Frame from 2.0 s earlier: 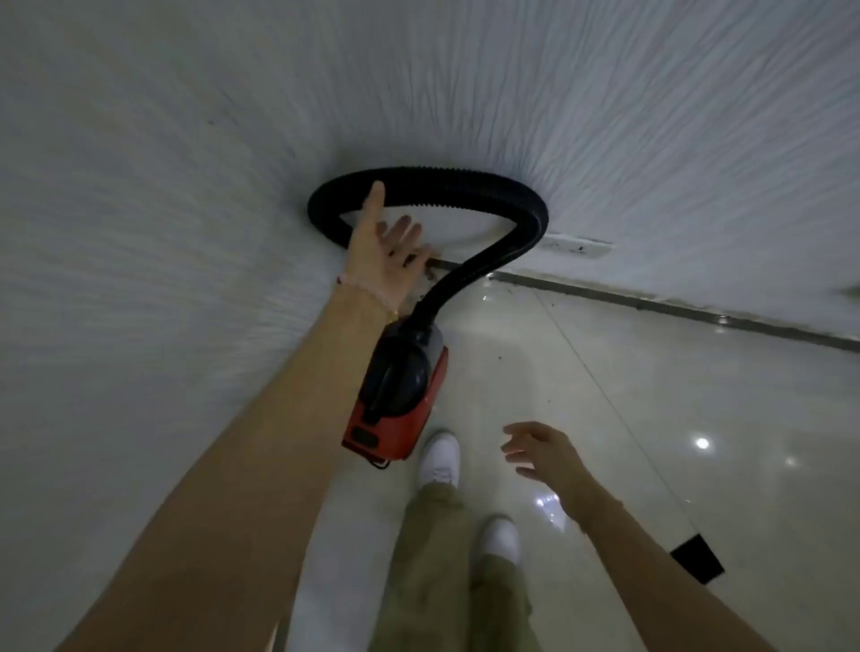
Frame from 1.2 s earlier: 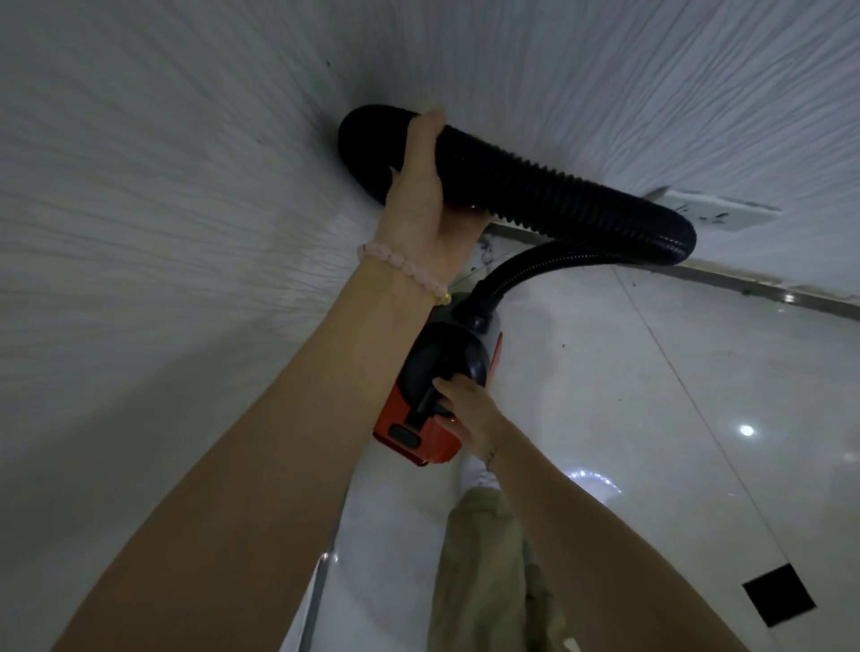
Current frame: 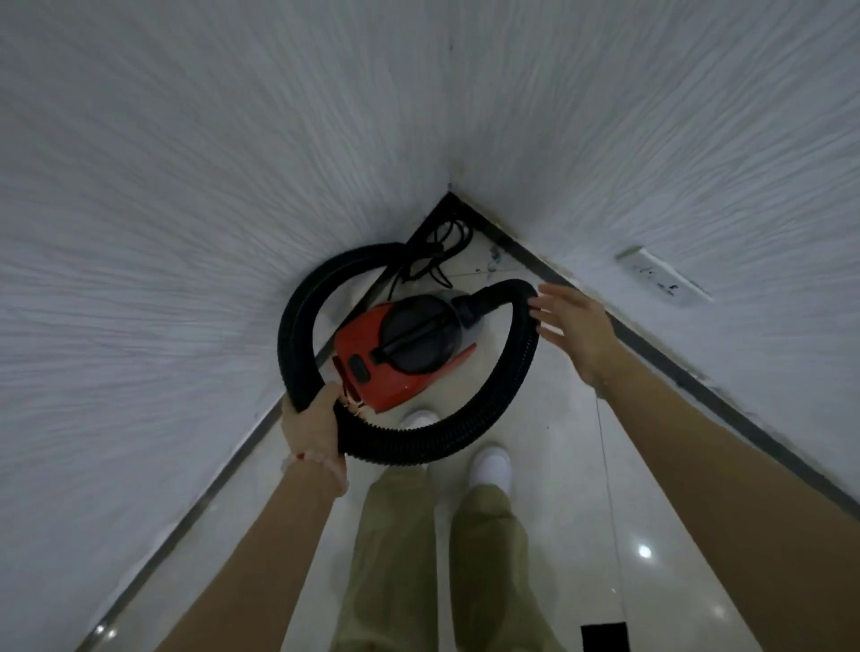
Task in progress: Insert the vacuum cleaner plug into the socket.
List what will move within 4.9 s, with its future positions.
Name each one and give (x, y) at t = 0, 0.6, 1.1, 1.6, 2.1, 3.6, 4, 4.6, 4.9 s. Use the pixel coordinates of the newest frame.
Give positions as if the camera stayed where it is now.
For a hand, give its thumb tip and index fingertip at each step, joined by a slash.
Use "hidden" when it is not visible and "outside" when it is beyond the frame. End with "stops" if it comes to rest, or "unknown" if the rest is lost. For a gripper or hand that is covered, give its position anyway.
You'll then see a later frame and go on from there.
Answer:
black ribbed vacuum hose: (410, 445) (404, 415) (425, 464) (301, 404) hidden hidden (434, 465) (448, 445) (492, 420)
black power plug with cord: hidden hidden (417, 249) hidden hidden hidden (448, 208) (691, 216) (736, 291)
left hand: (341, 383)/(322, 384) (344, 373)/(323, 374) (338, 370)/(327, 364) (324, 414)/(321, 418) unknown
right hand: (536, 300)/(532, 289) (442, 244)/(447, 234) (435, 259)/(439, 250) (406, 283)/(411, 274) unknown

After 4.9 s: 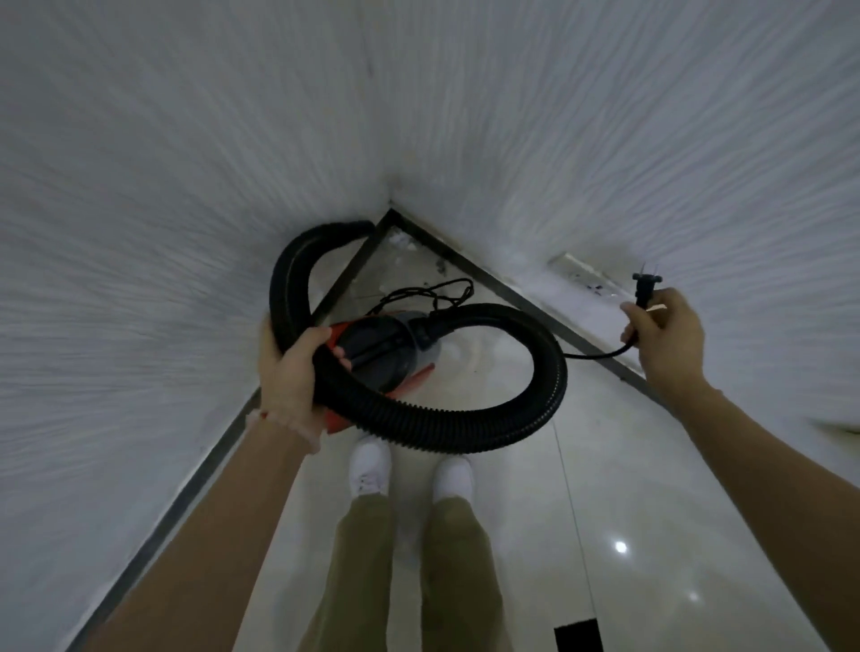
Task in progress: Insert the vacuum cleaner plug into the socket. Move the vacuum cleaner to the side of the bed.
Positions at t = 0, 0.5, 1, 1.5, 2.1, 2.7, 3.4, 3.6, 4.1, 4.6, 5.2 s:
red and black vacuum cleaner: (376, 359) (376, 359) (376, 359) (376, 359) (376, 359) (376, 359) (376, 359) (376, 359) (376, 359) (376, 359) (379, 387)
black ribbed vacuum hose: (430, 429) (426, 446) (445, 503) (447, 580) (471, 526) (461, 524) (466, 527) (473, 521) (437, 521) (413, 467) (467, 387)
black power plug with cord: (645, 288) (736, 340) (606, 328) (587, 305) (588, 299) stops
left hand: (332, 331)/(309, 304) (353, 301)/(321, 257) (385, 350)/(363, 318) (432, 440)/(404, 401) (421, 356)/(403, 330) (409, 356)/(398, 331) (413, 364)/(400, 341) (416, 362)/(396, 338) (381, 369)/(361, 338) (343, 326)/(330, 302) (412, 285)/(407, 297)
right hand: (622, 301)/(633, 314) (717, 353)/(714, 359) (597, 332)/(588, 337) (582, 312)/(568, 314) (580, 307)/(572, 305) (581, 304)/(574, 300) (587, 296)/(578, 293) (584, 298)/(576, 295) (565, 327)/(567, 319) (472, 467)/(463, 454) (381, 376)/(387, 376)

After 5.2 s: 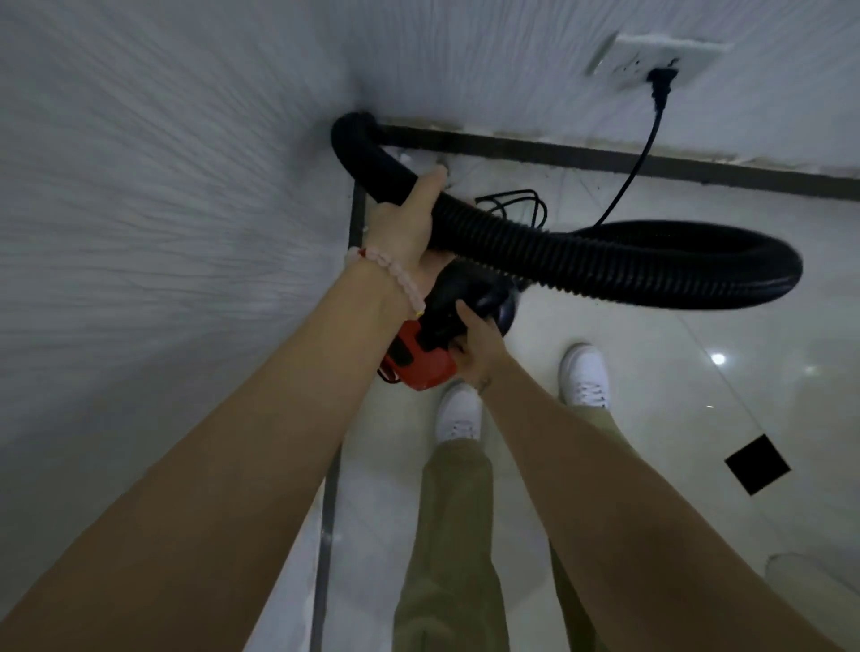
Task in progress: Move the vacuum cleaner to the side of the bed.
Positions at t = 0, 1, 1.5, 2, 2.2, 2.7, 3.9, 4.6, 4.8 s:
red and black vacuum cleaner: (446, 323) outside hidden hidden hidden hidden hidden hidden hidden

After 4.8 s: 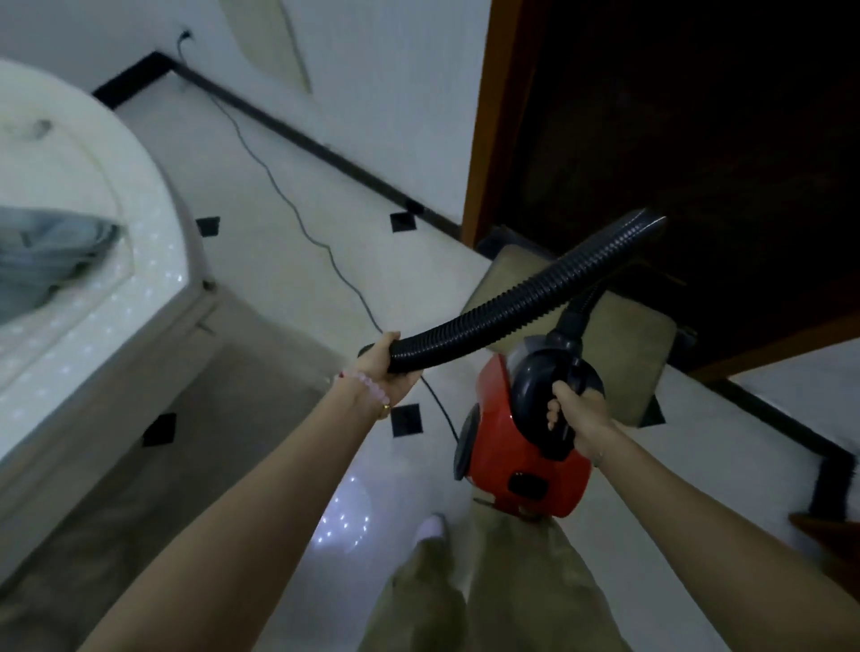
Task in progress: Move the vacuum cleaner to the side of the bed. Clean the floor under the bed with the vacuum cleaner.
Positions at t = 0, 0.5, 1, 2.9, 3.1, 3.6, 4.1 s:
red and black vacuum cleaner: (529, 430) (475, 531) (437, 567) (417, 503) stops
black ribbed vacuum hose: (535, 296) (448, 427) (291, 519) (299, 468) (313, 471) (325, 475) (359, 489)
left hand: (409, 331)/(415, 341) (318, 531)/(332, 524) outside (307, 557)/(311, 558) (320, 556)/(323, 561) (331, 562)/(335, 566) (338, 581)/(346, 581)
right hand: (557, 387)/(555, 394) (487, 545)/(486, 559) (412, 601)/(414, 619) (431, 543)/(430, 535) (432, 553)/(433, 549) (433, 529)/(420, 536) (424, 540)/(423, 542)

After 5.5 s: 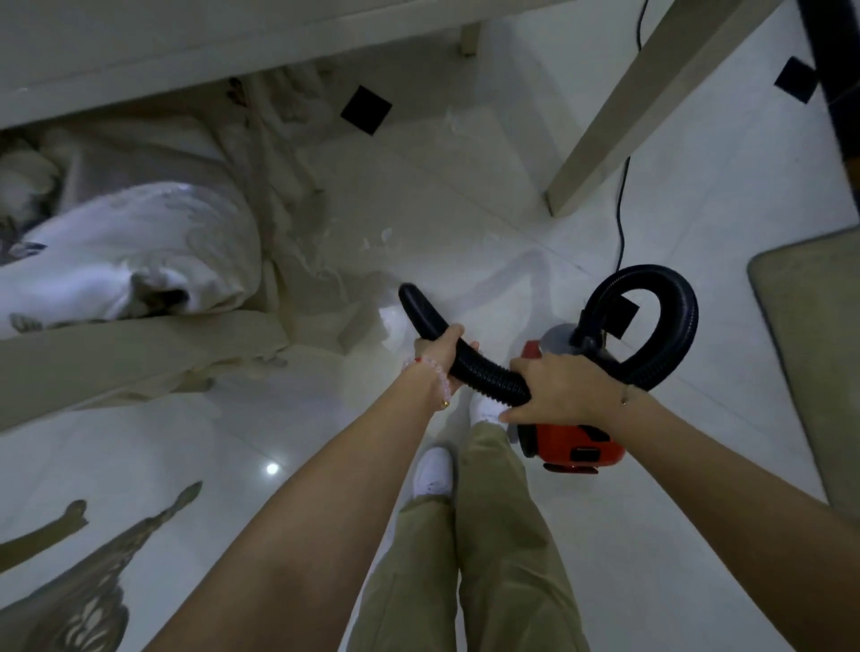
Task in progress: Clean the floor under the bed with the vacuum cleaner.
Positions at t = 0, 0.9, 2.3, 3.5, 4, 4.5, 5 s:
black ribbed vacuum hose: (645, 368) (599, 354) (577, 366) (603, 365) (655, 377) (685, 376) (683, 389)
left hand: (467, 330)/(461, 339) (427, 337)/(411, 352) (410, 343)/(385, 336) (443, 327)/(427, 326) (509, 292)/(486, 288) (531, 294)/(516, 291) (528, 302)/(518, 301)
right hand: (495, 408)/(514, 383) (462, 371)/(465, 349) (441, 375)/(449, 354) (460, 371)/(469, 360) (506, 345)/(519, 338) (539, 350)/(552, 354) (552, 356)/(558, 350)

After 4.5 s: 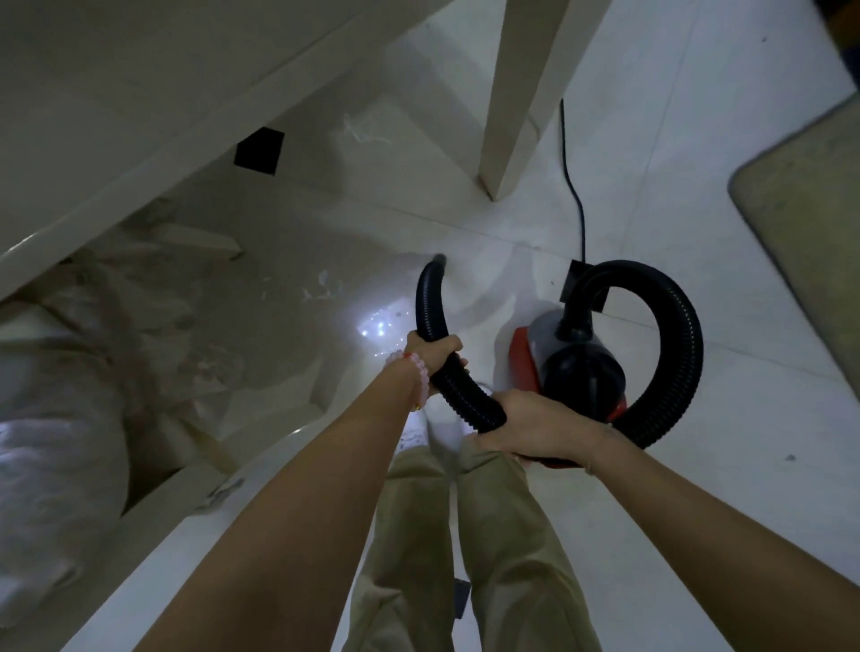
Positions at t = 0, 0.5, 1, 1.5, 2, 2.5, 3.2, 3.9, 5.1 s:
black ribbed vacuum hose: (645, 422) (649, 431) (602, 411) (563, 411) (565, 408) (550, 403) (551, 403) (574, 391) (583, 392)
left hand: (463, 347)/(449, 342) (461, 359)/(452, 356) (414, 379)/(402, 380) (373, 397)/(358, 395) (378, 394)/(362, 390) (359, 389)/(342, 393) (367, 390)/(350, 386) (392, 330)/(371, 311) (411, 306)/(403, 306)
right hand: (471, 441)/(490, 434) (491, 435)/(500, 418) (450, 439)/(459, 416) (405, 460)/(420, 441) (405, 463)/(423, 448) (384, 454)/(401, 442) (393, 449)/(410, 435) (402, 394)/(426, 381) (422, 369)/(444, 364)

